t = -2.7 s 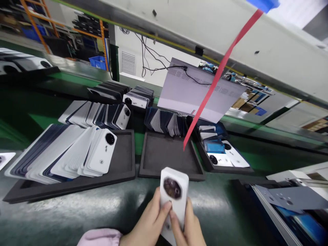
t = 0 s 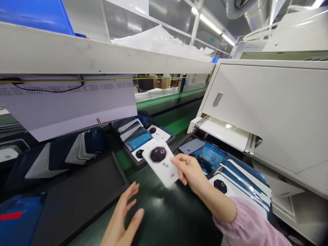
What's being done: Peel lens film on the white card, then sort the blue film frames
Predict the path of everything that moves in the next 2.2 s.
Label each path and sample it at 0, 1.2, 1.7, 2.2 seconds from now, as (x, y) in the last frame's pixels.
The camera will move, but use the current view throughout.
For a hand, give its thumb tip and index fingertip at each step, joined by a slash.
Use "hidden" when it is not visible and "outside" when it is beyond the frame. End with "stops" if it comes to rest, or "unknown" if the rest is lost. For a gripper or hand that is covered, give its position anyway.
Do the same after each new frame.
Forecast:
white phone cover with black lens: (162, 163) (202, 134) hidden hidden
gray phone back cover: (192, 146) (124, 211) (124, 228) outside
gray phone back cover: hidden hidden (178, 212) (134, 245)
left hand: (143, 201)/(136, 180) (116, 205)/(143, 197) unknown
right hand: (169, 157)/(168, 165) (206, 131)/(205, 130) (166, 174)/(160, 192) (129, 197)/(126, 194)

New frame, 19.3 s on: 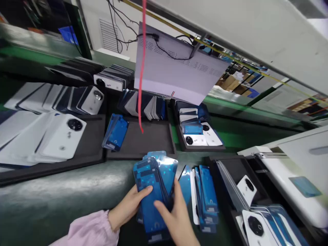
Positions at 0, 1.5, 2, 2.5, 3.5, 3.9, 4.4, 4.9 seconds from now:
stack of blue film frames: (154, 195) (43, 198) (37, 199) (52, 205) (52, 198) (56, 198) (60, 194) (58, 193)
fanned bunch of blue film frames: hidden (113, 193) (114, 191) (107, 187) (101, 194) (122, 185) (100, 195) (106, 191)
left hand: (151, 184)/(154, 182) (34, 207)/(57, 192) (35, 205)/(49, 192) (44, 219)/(60, 201) (50, 214)/(65, 196) (46, 214)/(63, 193) (46, 213)/(65, 193) (49, 208)/(69, 184)
right hand: (161, 196)/(175, 175) (114, 177)/(117, 185) (114, 177)/(129, 170) (104, 191)/(109, 191) (96, 199)/(106, 185) (120, 186)/(127, 178) (97, 199)/(104, 186) (99, 203)/(106, 189)

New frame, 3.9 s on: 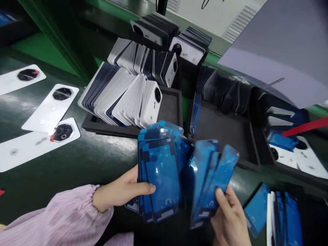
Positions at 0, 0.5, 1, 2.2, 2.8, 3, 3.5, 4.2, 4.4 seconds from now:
stack of blue film frames: (160, 172) (160, 169) (159, 167) (163, 160) (162, 161) (163, 163) (161, 153) (157, 149) (157, 150)
fanned bunch of blue film frames: (211, 183) (187, 183) (194, 182) (210, 184) (192, 180) (199, 181) (221, 189) (192, 180) (197, 178)
left hand: (158, 186)/(164, 169) (154, 184)/(163, 169) (160, 182)/(164, 160) (163, 178)/(163, 151) (161, 172)/(156, 142) (156, 170)/(154, 142) (156, 169)/(150, 140) (158, 168)/(149, 140) (159, 170)/(151, 142)
right hand: (215, 186)/(213, 176) (187, 187)/(186, 173) (192, 193)/(192, 179) (204, 191)/(201, 181) (189, 184)/(190, 169) (200, 182)/(200, 172) (214, 192)/(212, 186) (187, 186)/(189, 171) (194, 183)/(201, 168)

